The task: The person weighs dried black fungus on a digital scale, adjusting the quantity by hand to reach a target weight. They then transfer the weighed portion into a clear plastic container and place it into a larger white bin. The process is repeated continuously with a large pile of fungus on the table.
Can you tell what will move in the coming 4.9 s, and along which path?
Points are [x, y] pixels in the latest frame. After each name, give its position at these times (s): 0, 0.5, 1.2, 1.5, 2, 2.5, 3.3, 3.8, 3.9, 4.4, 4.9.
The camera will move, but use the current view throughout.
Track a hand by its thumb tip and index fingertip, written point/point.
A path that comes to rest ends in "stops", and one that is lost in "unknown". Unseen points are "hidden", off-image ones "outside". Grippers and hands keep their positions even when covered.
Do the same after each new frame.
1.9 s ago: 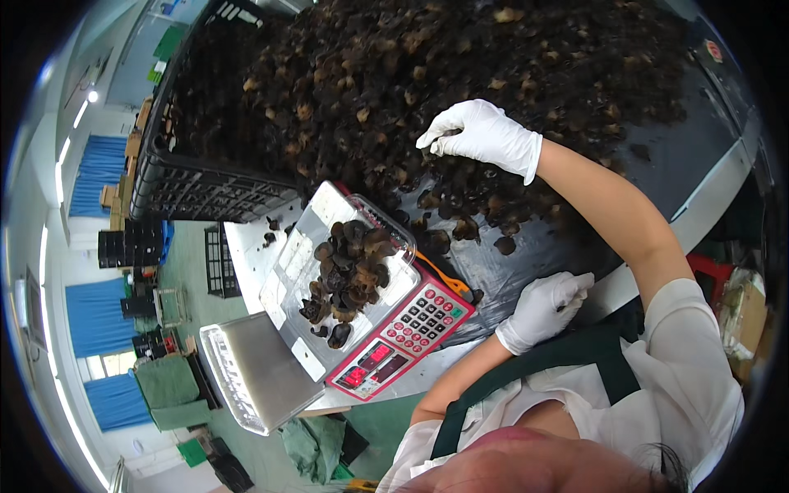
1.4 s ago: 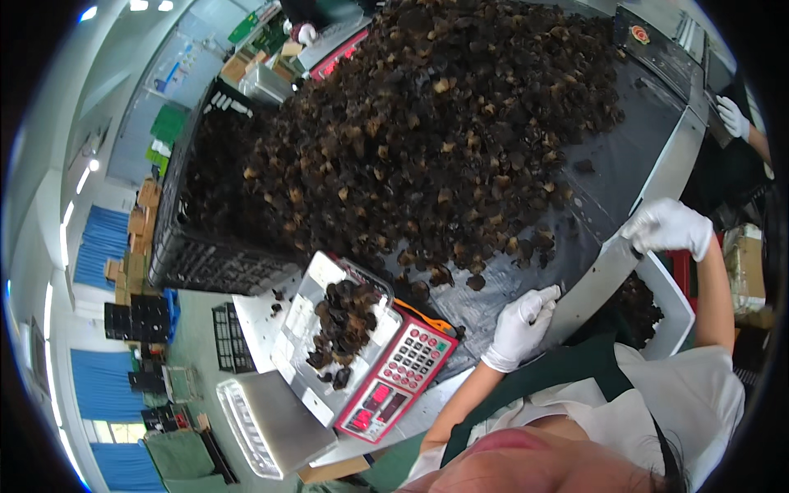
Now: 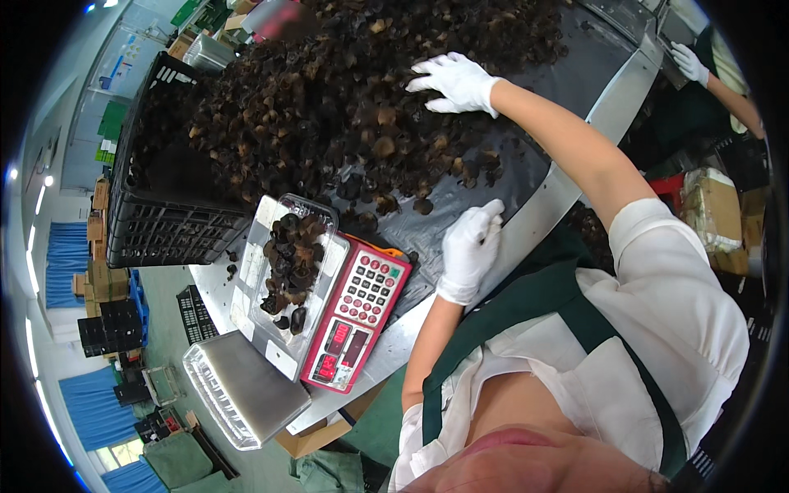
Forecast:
clear plastic tray: [291, 266] [291, 266] [291, 266] [291, 266] [291, 266] [291, 266] [450, 161] [591, 117] [592, 107] [634, 86] [634, 86]
left hand: [493, 220]/[499, 209] [390, 141]/[363, 109] [397, 115]/[392, 117] [272, 232]/[261, 225] [239, 311]/[232, 286] [235, 336]/[227, 319] [393, 237]/[354, 210] [566, 157]/[534, 122] [529, 153]/[495, 115] [217, 328]/[200, 323] [227, 272]/[215, 271]
right hand: [432, 105]/[409, 86] [416, 144]/[390, 118] [430, 78]/[418, 62] [443, 96]/[409, 82] [394, 102]/[399, 96] [312, 171]/[314, 161] [469, 104]/[461, 100] [627, 101]/[625, 99] [628, 97]/[628, 95] [593, 104]/[590, 93] [547, 153]/[548, 145]

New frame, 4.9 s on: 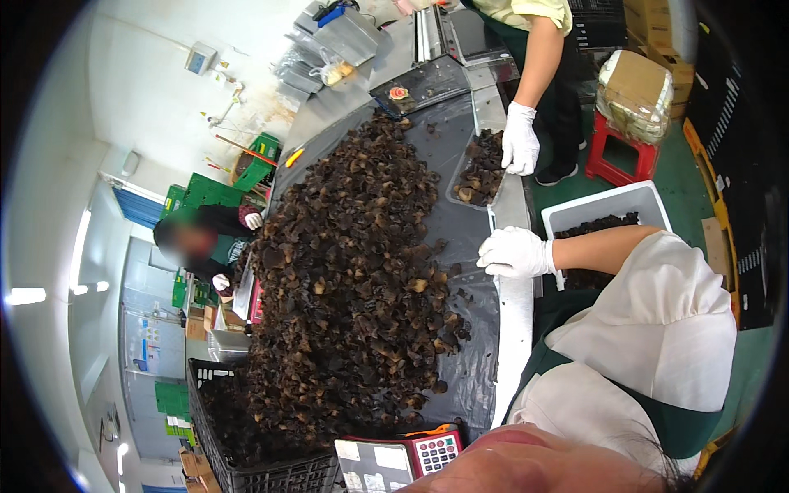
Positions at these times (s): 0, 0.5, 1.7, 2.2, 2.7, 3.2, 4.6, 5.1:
clear plastic tray: hidden [382, 492] [382, 482] [383, 472] [377, 476] [364, 460] [374, 484] [374, 484]
handful of black fungus: hidden hidden [366, 298] [354, 337] [322, 444] outside [375, 487] hidden
left hand: outside outside outside outside [387, 490]/outside [408, 484]/outside outside [384, 446]/[355, 441]
right hand: [490, 273]/[486, 266] [488, 267]/[481, 258] [347, 306]/[352, 308] [326, 334]/[328, 344] [293, 452]/[302, 457] [407, 484]/[387, 489] [387, 334]/[382, 333] [340, 398]/[337, 392]

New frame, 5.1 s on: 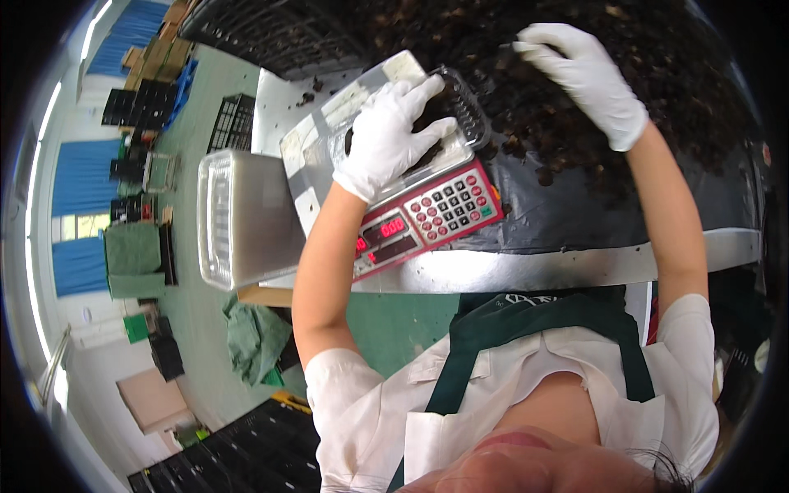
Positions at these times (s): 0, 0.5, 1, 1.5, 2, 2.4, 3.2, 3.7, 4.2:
piece of black fungus: hidden hidden hidden hidden hidden [549, 163] [552, 201] [565, 209] [567, 211]
left hand: [445, 124]/[433, 80] [336, 116]/[330, 93] [373, 170]/[326, 121] [379, 182]/[313, 129] [390, 154]/[367, 110] [387, 164]/[328, 117] [543, 224]/[542, 179] [551, 220]/[560, 184] [555, 216]/[566, 185]
right hand: [520, 52]/[518, 44] [388, 118]/[391, 102] [344, 88]/[338, 90] [305, 69]/[312, 110] [580, 66]/[561, 67] [543, 181]/[548, 144] [547, 207]/[554, 190] [558, 210]/[565, 199] [561, 217]/[567, 205]

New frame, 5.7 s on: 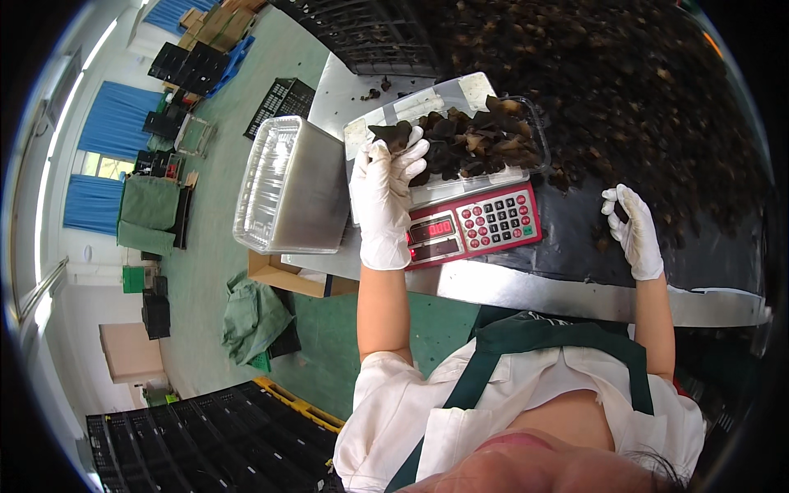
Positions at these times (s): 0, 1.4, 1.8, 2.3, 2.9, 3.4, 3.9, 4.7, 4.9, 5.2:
clear plastic tray: [471, 144] [459, 151] [609, 204] [697, 313] [738, 303] stops
left hand: [377, 143]/[388, 130] [386, 155]/[390, 149] [551, 199]/[543, 167] [677, 294]/[679, 254] [266, 161]/[252, 159] [259, 161]/[262, 162] [423, 185]/[414, 173] [621, 299]/[647, 282] [618, 299]/[644, 285] [612, 305]/[635, 296]
right hand: [621, 189]/[608, 195] [510, 131]/[522, 137] [661, 205]/[662, 213] [720, 326]/[718, 337] [728, 300]/[727, 302] [677, 273]/[678, 279] [679, 275]/[677, 278] [684, 259]/[685, 260] [671, 206]/[682, 192] [655, 195]/[658, 197]

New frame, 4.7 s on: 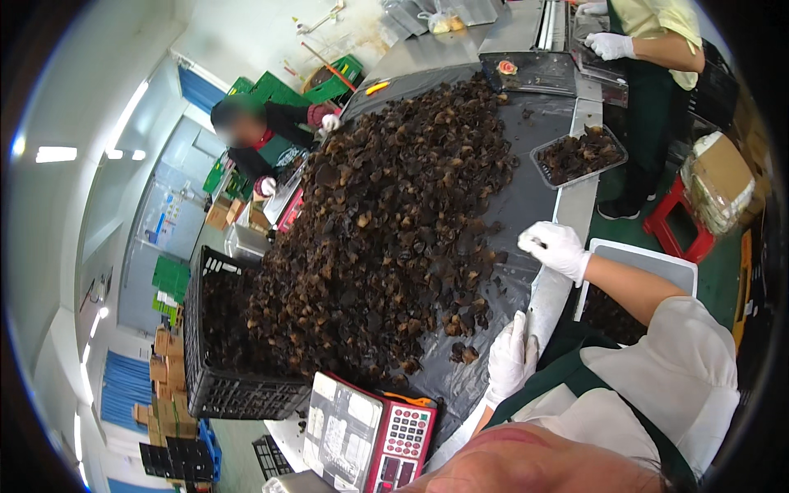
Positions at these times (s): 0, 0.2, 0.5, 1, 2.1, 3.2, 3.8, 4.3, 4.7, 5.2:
clear plastic tray: [345, 434] [345, 434] [345, 434] [345, 434] [361, 417] [344, 408] stops
handful of black fungus: hidden hidden hidden hidden [345, 331] [343, 416] stops
handful of black fungus: hidden hidden hidden hidden hidden hidden hidden [442, 230] [450, 228] [344, 332]
left hand: [531, 338]/[521, 311] [532, 338]/[524, 313] [537, 344]/[533, 321] [541, 346]/[538, 325] [357, 442]/[336, 441] [337, 443]/[310, 443] [490, 368]/[473, 347] [499, 366]/[485, 348] [498, 365]/[481, 348] [411, 417]/[382, 407]
right hand: [521, 248]/[524, 244] [473, 254]/[466, 233] [460, 268]/[464, 263] [418, 263]/[402, 245] [343, 341]/[353, 337] [445, 286]/[432, 256] [440, 270]/[423, 240] [431, 240]/[430, 238] [432, 218]/[422, 223] [342, 354]/[338, 353]

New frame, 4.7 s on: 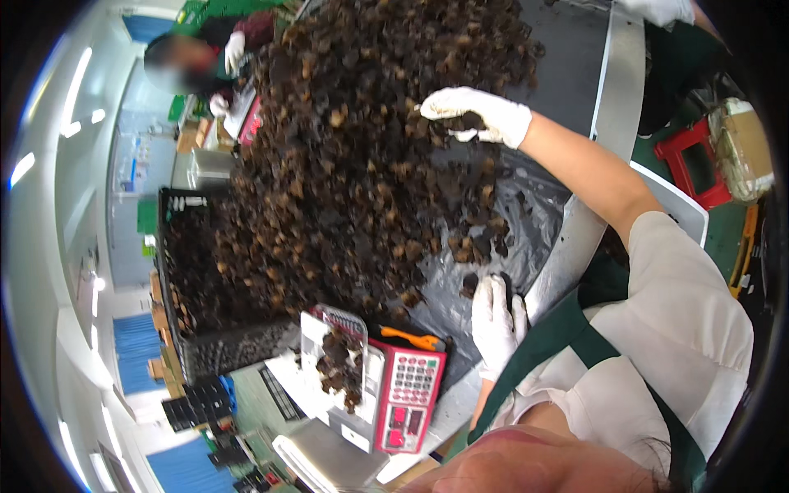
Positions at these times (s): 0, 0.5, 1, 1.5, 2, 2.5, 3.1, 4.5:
handful of black fungus: [459, 122] [327, 270] [325, 345] hidden hidden hidden hidden hidden
left hand: [515, 298]/[498, 278] [416, 362]/[383, 356] [364, 360]/[304, 361] [360, 335]/[314, 319] [361, 353]/[314, 347] [489, 316]/[473, 300] [491, 285]/[492, 266] [454, 175]/[449, 166]
right hand: [435, 109]/[421, 115] [329, 297]/[324, 295] [330, 368]/[313, 354] [293, 295]/[299, 300] [530, 179]/[515, 147] [483, 259]/[466, 244] [517, 155]/[507, 153] [541, 142]/[534, 138]

